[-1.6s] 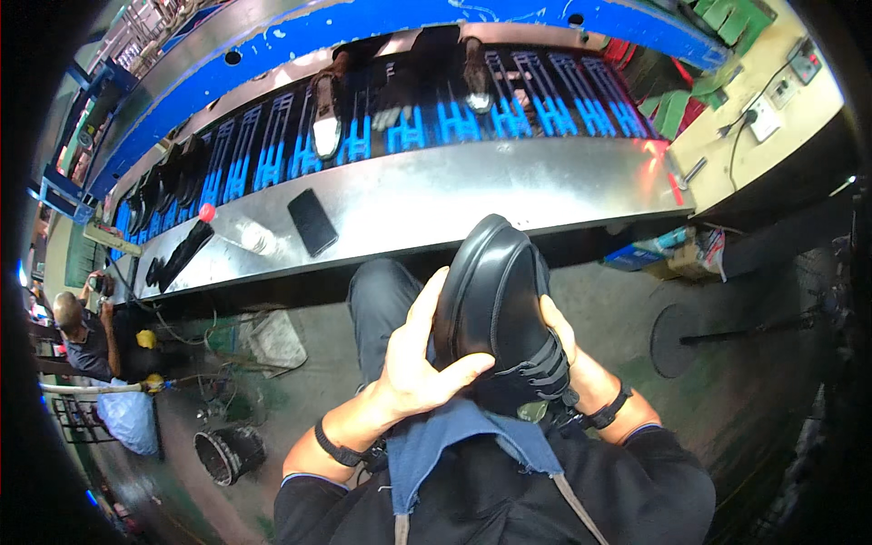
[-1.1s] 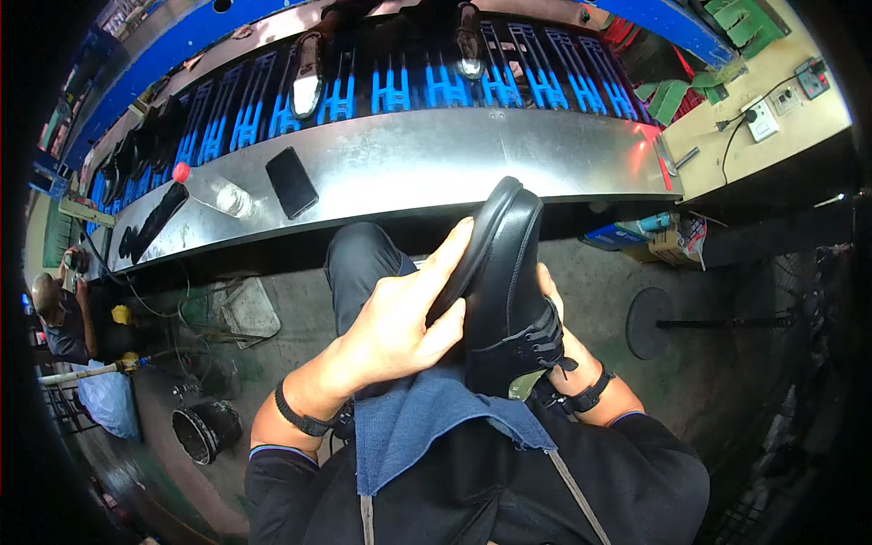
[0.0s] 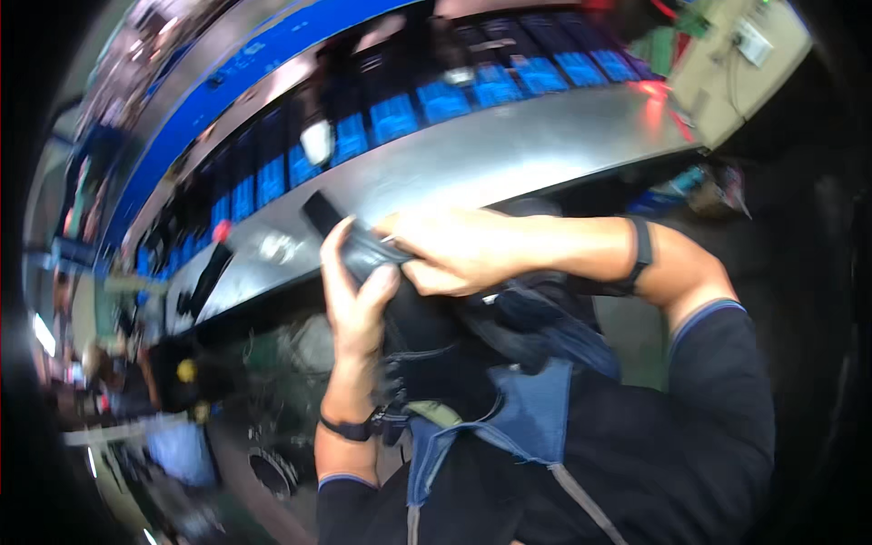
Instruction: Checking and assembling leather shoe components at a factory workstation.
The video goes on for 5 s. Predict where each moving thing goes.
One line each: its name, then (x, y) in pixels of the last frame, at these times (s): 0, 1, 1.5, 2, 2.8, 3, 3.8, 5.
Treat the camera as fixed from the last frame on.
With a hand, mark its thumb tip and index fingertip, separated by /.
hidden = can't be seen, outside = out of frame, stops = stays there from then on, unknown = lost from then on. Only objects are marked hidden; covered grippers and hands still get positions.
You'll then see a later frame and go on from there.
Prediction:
black leather shoe on a green last: (422, 334) (435, 279) (459, 250) (461, 239) (462, 221) (455, 248) (461, 270) (415, 174)
black rubber sole: (395, 255) (472, 350) (465, 267) (475, 279) (458, 214) (449, 255) (435, 223) (434, 150)
left hand: (390, 274)/(351, 220) (394, 236)/(422, 238) (423, 190)/(439, 192) (479, 335)/(481, 326) (448, 226)/(444, 210) (444, 278)/(425, 218) (468, 276)/(399, 223) (401, 180)/(391, 168)
right hand: (421, 266)/(392, 235) (465, 324)/(424, 265) (455, 174)/(448, 185) (514, 325)/(514, 305) (468, 187)/(458, 185) (469, 248)/(438, 222) (452, 267)/(433, 185) (448, 94)/(437, 108)

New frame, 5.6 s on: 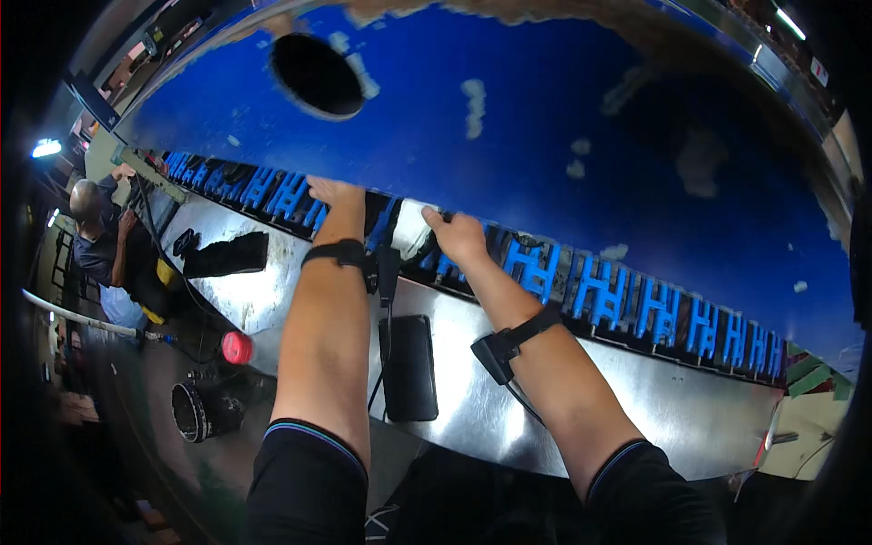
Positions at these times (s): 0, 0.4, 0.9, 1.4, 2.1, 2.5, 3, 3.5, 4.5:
black leather shoe on a green last: (428, 297) (356, 210) (356, 210) (356, 210) (356, 210) hidden hidden hidden hidden
black leather shoe on a green last: (411, 226) (453, 266) outside (636, 526) outside (597, 540) (632, 538) outside outside
black rubber sole: hidden hidden hidden hidden (502, 517) (533, 507) (533, 507) (533, 507) outside
left hand: (351, 161)/(304, 175) (434, 221)/(431, 210) (688, 533)/(685, 522) unknown
right hand: (409, 217)/(437, 202) (473, 253)/(472, 243) outside/(704, 500) (653, 514)/(629, 515) (669, 544)/(632, 537) unknown

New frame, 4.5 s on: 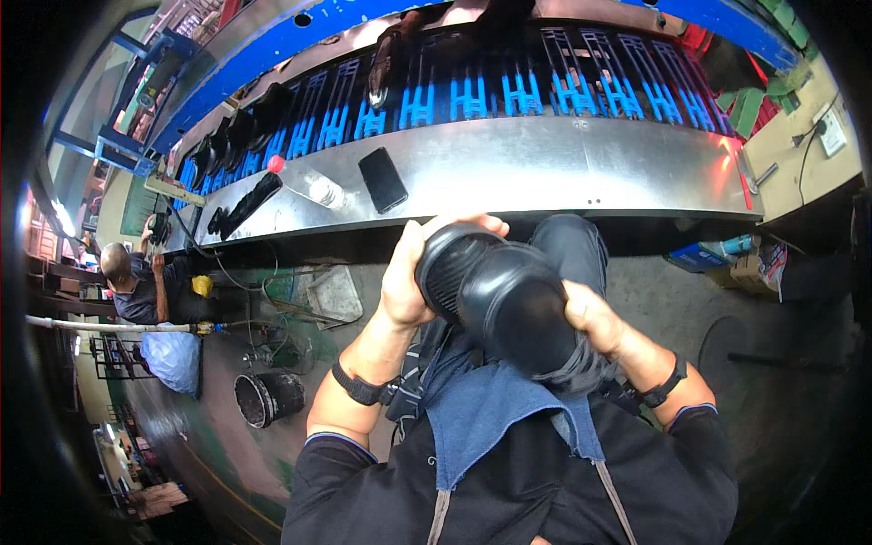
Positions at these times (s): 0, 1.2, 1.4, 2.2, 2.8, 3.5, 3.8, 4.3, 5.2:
black leather shoe on a green last: (525, 311) (552, 333) (557, 328) (609, 286) (565, 236) (459, 295) (474, 286) (504, 254) (514, 226)
black rubber sole: (447, 270) (509, 294) (515, 295) (575, 235) (553, 152) (481, 248) (502, 242) (505, 299) (537, 303)
left hand: (402, 219)/(480, 217) (513, 320)/(549, 260) (544, 366)/(537, 259) (584, 312)/(586, 201) (567, 266)/(522, 168) (418, 257)/(475, 236) (442, 229)/(488, 229) (437, 256)/(463, 244) (519, 319)/(518, 301)
right hand: (569, 303)/(522, 289) (584, 329)/(540, 316) (589, 321)/(537, 305) (630, 258)/(576, 247) (604, 237)/(559, 217) (498, 263)/(480, 200) (532, 340)/(530, 284) (493, 248)/(494, 190) (550, 309)/(551, 283)

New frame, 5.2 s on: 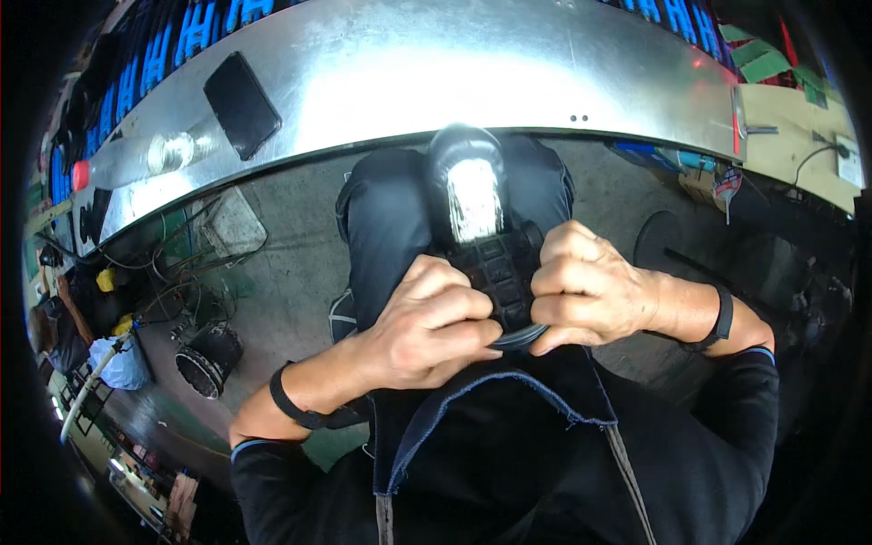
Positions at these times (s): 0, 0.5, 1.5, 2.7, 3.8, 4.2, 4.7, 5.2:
black leather shoe on a green last: (470, 191) (464, 130) (505, 290) (484, 217) hidden hidden hidden hidden
black rubber sole: (497, 279) (473, 163) hidden (495, 142) hidden hidden hidden hidden
black leather shoe on a green last: hidden hidden hidden hidden outside outside (574, 99) (694, 440)
left hand: (491, 356)/(490, 337) (462, 188)/(447, 160) (461, 434)/(321, 56) (394, 210)/(419, 179) (164, 14)/(137, 50) outside unknown
right hand: (540, 351)/(543, 315) (488, 175)/(504, 145) (636, 265)/(657, 80) (638, 268)/(614, 202) outside (546, 13)/(547, 0) (576, 159)/(608, 123) (728, 319)/(749, 246)

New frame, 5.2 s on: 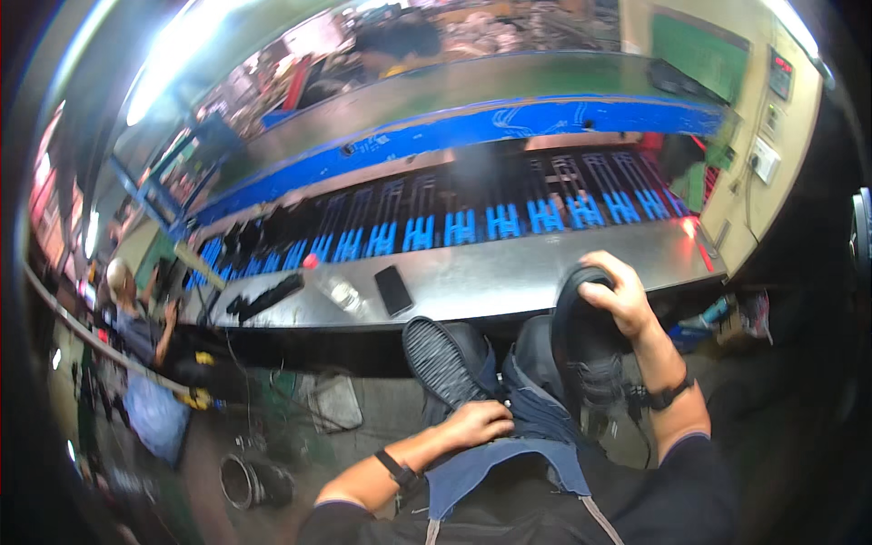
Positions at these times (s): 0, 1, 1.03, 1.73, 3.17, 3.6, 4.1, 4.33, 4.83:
black leather shoe on a green last: (589, 341) (502, 361) (498, 371) (505, 386) (547, 345) (547, 350) (452, 339) (432, 367) (453, 375)
black rubber sole: (444, 362) (436, 361) (433, 359) (461, 348) (505, 326) (510, 334) (461, 293) (437, 324) (462, 331)
left hand: (504, 416)/(499, 406) (402, 315)/(450, 320) (408, 314)/(456, 319) (450, 319)/(488, 327) (523, 367)/(496, 292) (499, 350)/(501, 297) (439, 320)/(454, 308) (385, 329)/(437, 318) (414, 335)/(463, 335)
right hand: (579, 291)/(579, 266) (543, 341)/(507, 356) (535, 351)/(501, 364) (532, 379)/(506, 384) (567, 340)/(528, 348) (568, 343)/(524, 352) (475, 362)/(499, 331) (471, 364)/(478, 337) (480, 379)/(476, 330)

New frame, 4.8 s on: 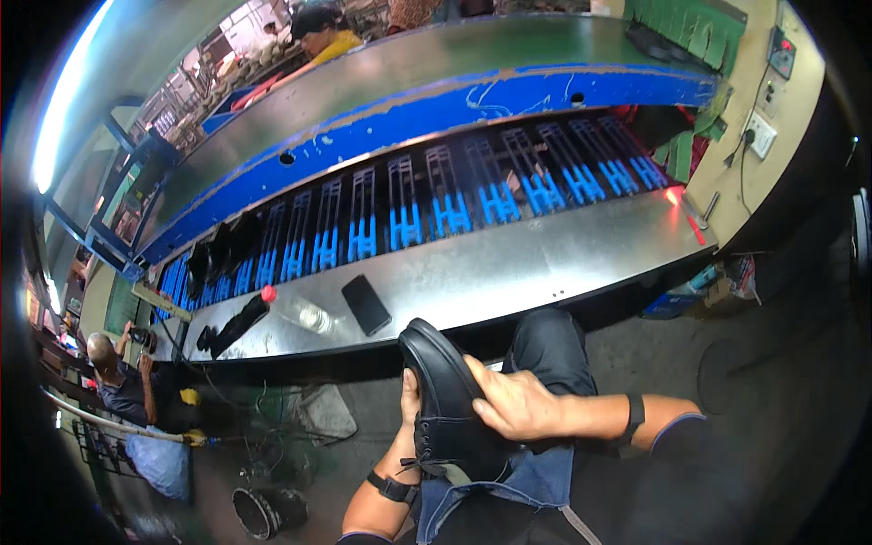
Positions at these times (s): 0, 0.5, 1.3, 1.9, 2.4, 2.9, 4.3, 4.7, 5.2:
black leather shoe on a green last: (450, 409) (481, 377) (478, 347) (481, 321) (480, 300) (486, 311) (477, 370) (450, 378) (491, 368)
black rubber sole: (450, 354) (485, 450) (488, 402) (493, 357) (485, 310) (482, 325) (422, 357) (435, 328) (480, 323)
left hand: (397, 369)/(451, 355) (426, 360)/(446, 362) (490, 447)/(491, 444) (484, 381)/(480, 361) (475, 320)/(472, 313) (476, 338)/(474, 321) (481, 382)/(404, 340) (435, 380)/(424, 339) (486, 357)/(467, 309)
right hand: (481, 410)/(468, 361) (487, 414)/(481, 356) (518, 446)/(522, 435) (500, 367)/(502, 345) (485, 312)/(497, 304) (495, 315)/(480, 303) (534, 417)/(506, 343) (474, 375)/(470, 295) (490, 352)/(480, 297)

